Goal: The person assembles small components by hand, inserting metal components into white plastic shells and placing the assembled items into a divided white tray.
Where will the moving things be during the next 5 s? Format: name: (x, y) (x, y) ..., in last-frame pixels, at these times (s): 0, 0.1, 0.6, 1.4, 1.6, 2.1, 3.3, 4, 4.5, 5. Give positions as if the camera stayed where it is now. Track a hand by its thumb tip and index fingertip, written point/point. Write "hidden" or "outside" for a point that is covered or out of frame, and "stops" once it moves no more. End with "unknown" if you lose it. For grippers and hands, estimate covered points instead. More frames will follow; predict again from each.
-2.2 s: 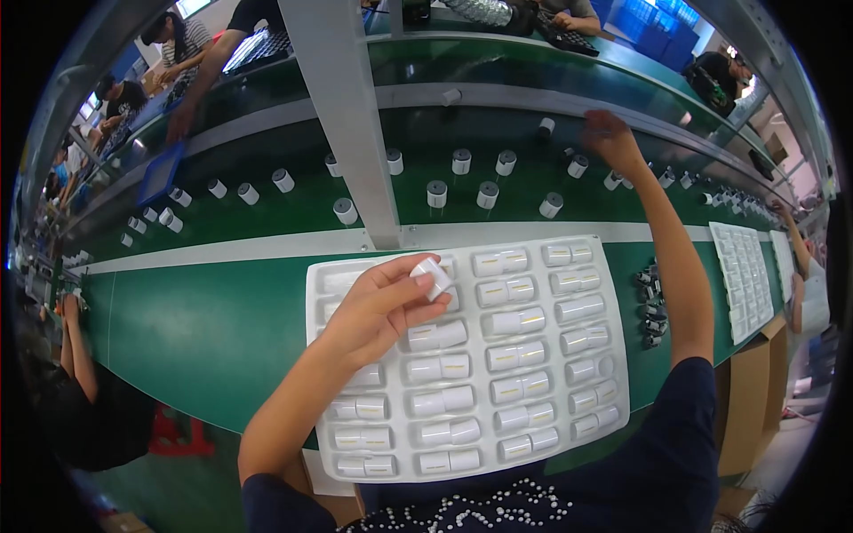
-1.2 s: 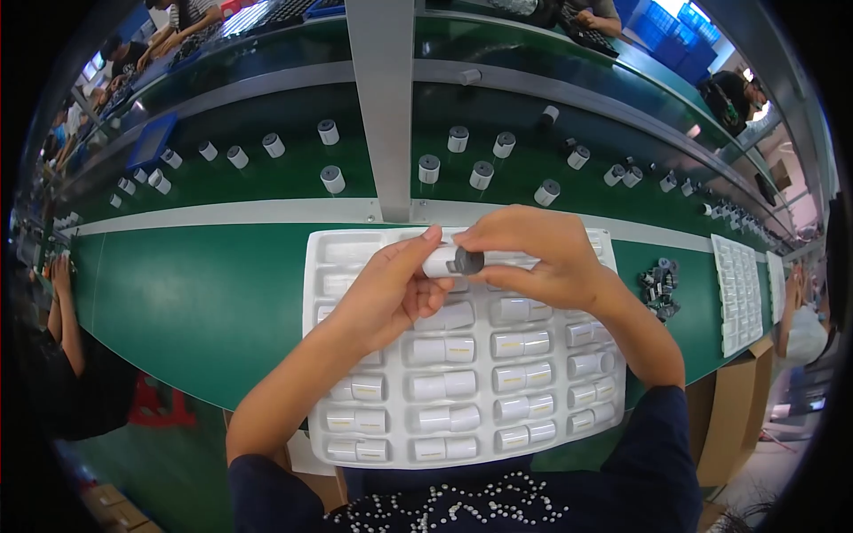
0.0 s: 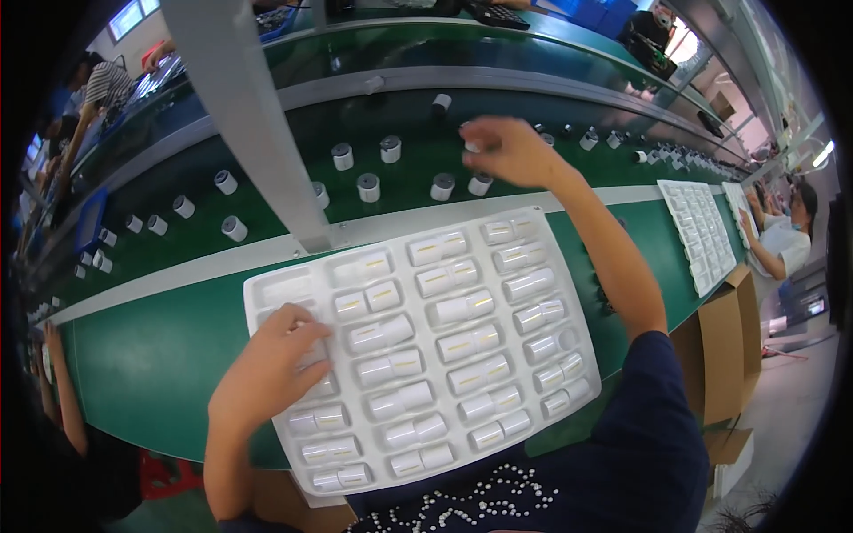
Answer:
white plastic shell: (473, 145) (454, 138) stops
white plastic shell: hidden hidden (303, 334) (377, 248) (379, 252) (381, 262) (456, 189) stops
gray metal component: hidden hidden hidden (429, 217) (407, 253) (400, 265) (462, 178) stops
white plastic shell: (396, 329) (396, 329) (396, 329) (396, 329) (396, 329) (396, 329) hidden (377, 285) (369, 274) (354, 266)
gray metal component: hidden hidden hidden hidden hidden hidden hidden (475, 123) (456, 148) (404, 245)
left hand: (326, 370)/(326, 339) (322, 369)/(322, 335) (322, 362)/(327, 327) (354, 258)/(373, 243) (347, 267)/(362, 241) (354, 277)/(371, 252) (395, 351)/(389, 326) (359, 279)/(386, 268) (340, 282)/(359, 260) (308, 279)/(323, 258)
right hand: (475, 160)/(470, 138) (470, 118)/(478, 95) (454, 95)/(454, 96) (438, 221)/(410, 185) (417, 268)/(405, 185) (415, 288)/(393, 227) (493, 137)/(492, 123) (475, 131)/(466, 119) (461, 147)/(432, 146) (383, 282)/(366, 248)

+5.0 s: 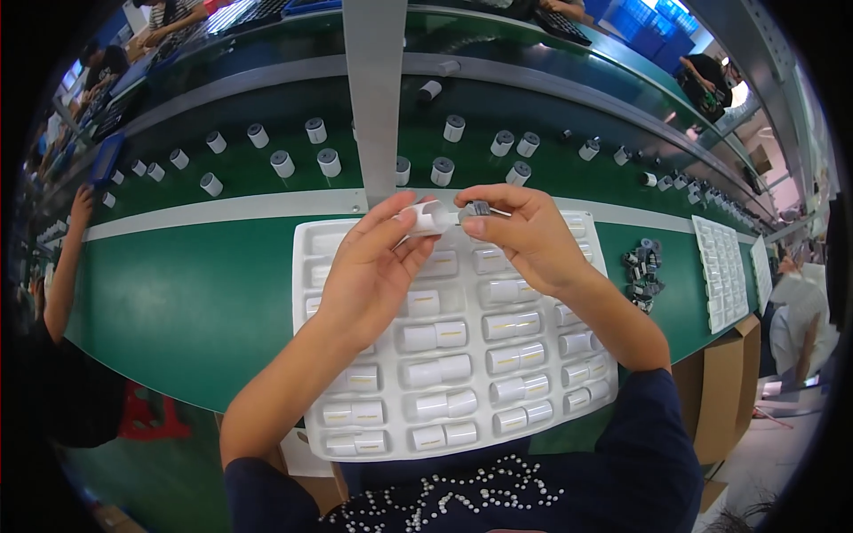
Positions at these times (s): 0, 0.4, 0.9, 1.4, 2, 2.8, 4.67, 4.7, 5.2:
white plastic shell: (426, 219) (429, 229) (430, 247) (544, 171) (511, 167) stops
gray metal component: (476, 211) (455, 224) (444, 257) (555, 163) (514, 160) stops
white plastic shell: (422, 302) (422, 302) hidden hidden (438, 281) (425, 241) (416, 273) stops
gray metal component: hidden hidden hidden hidden (540, 123) (488, 201) (420, 283) (421, 283) (423, 291)
left hand: (399, 211)/(412, 198) (407, 226)/(416, 209) (463, 256)/(454, 221) (431, 309)/(444, 281) (447, 286)/(446, 281) (418, 232)/(432, 218) (455, 289)/(449, 264) (454, 287)/(446, 261) (457, 295)/(446, 264)
right hand: (472, 229)/(459, 196) (461, 252)/(456, 204) (454, 276)/(449, 242) (543, 171)/(551, 154) (540, 136)/(534, 119) (507, 194)/(480, 184) (447, 295)/(438, 276) stops

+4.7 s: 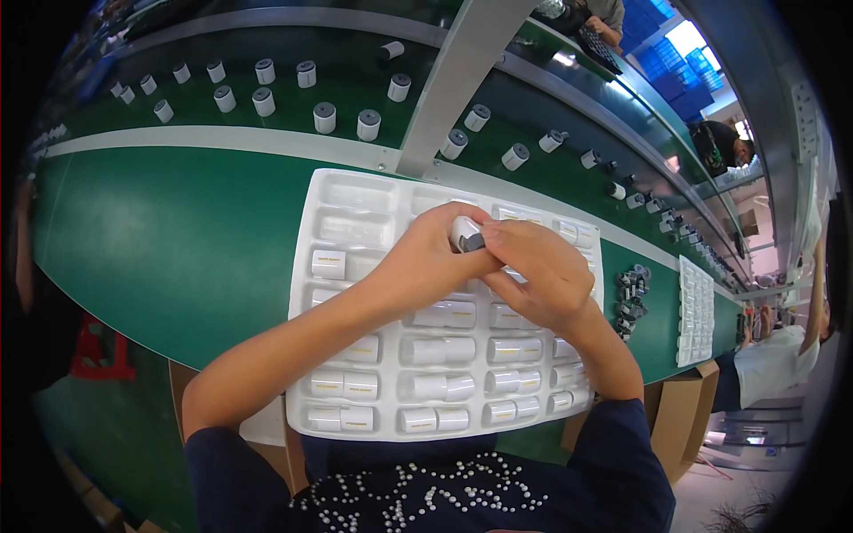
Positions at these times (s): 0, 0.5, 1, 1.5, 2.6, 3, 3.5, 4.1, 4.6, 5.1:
white plastic shell: (462, 232) (466, 237) (549, 183) stops
gray metal component: (472, 243) (470, 252) (557, 175) stops
white plastic shell: (426, 314) (426, 314) hidden hidden (483, 228) (491, 243) (476, 194) (482, 186) (504, 188) (580, 165)
gray metal component: hidden hidden hidden hidden (552, 210) (559, 233) (504, 199) (511, 201) (548, 174) (570, 158)
white plastic shell: (460, 314) (460, 314) (460, 314) (460, 314) (460, 314) (460, 314) (460, 314) (460, 314) (460, 314) (465, 281)
left hand: (502, 255)/(487, 229) (499, 265)/(485, 232) (426, 325)/(430, 299) (448, 363)/(472, 339) (491, 218)/(487, 204) (516, 246)/(506, 216) (478, 198)/(475, 177) (490, 178)/(499, 177) (528, 207)/(518, 175) (510, 300)/(530, 267)
right hand: (489, 263)/(496, 237) (485, 263)/(485, 237) (560, 163)/(550, 127) (570, 147)/(560, 126) (570, 215)/(549, 184) (565, 250)/(572, 211) (505, 222)/(514, 179) (515, 225)/(530, 196) (528, 223)/(541, 201) (564, 163)/(570, 146)

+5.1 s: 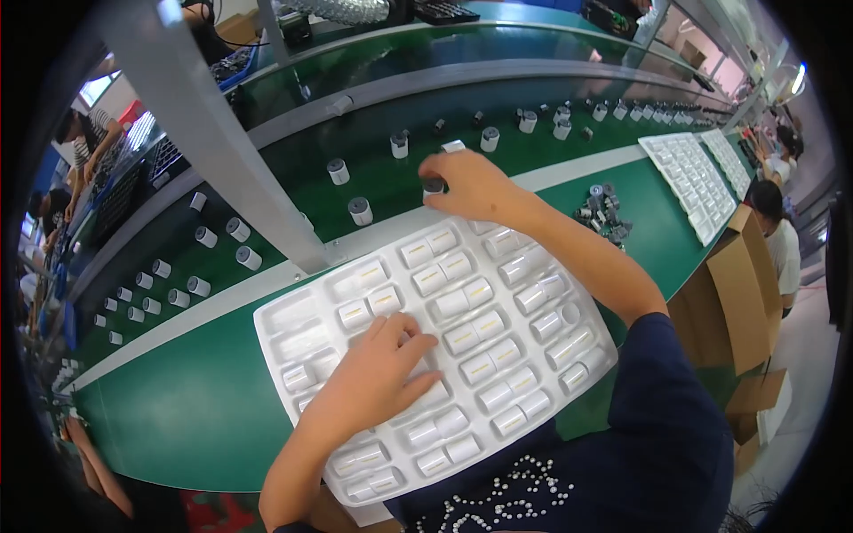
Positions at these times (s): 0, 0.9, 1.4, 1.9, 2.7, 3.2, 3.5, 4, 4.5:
white plastic shell: (433, 193) (334, 224) stops
white plastic shell: (396, 351) (367, 306) (343, 279) (344, 283) (434, 193) (425, 192) (425, 192) hidden hidden
gray metal component: hidden (383, 125) (304, 272) (310, 298) (418, 189) (409, 187) (409, 187) (409, 187) hidden
white plastic shell: (384, 301) (384, 301) (384, 301) (384, 301) (384, 301) (384, 301) (384, 301) (327, 296) (324, 281)
gray metal component: hidden hidden hidden hidden hidden (380, 148) (380, 136) (356, 237) (345, 254)
left hand: (427, 368)/(428, 331) (345, 321)/(350, 288) (308, 299)/(320, 277) (316, 294)/(323, 268) (366, 342)/(358, 309) (379, 331)/(371, 307) (370, 337)/(376, 308) (330, 299)/(329, 273) (290, 285)/(312, 272)
right hand: (428, 194)/(427, 170) (384, 116)/(381, 110) (341, 257)/(324, 224) (355, 297)/(331, 275) (422, 202)/(417, 176) (381, 152)/(364, 135) (370, 151)/(370, 134) (352, 219)/(339, 225) (354, 276)/(335, 231)

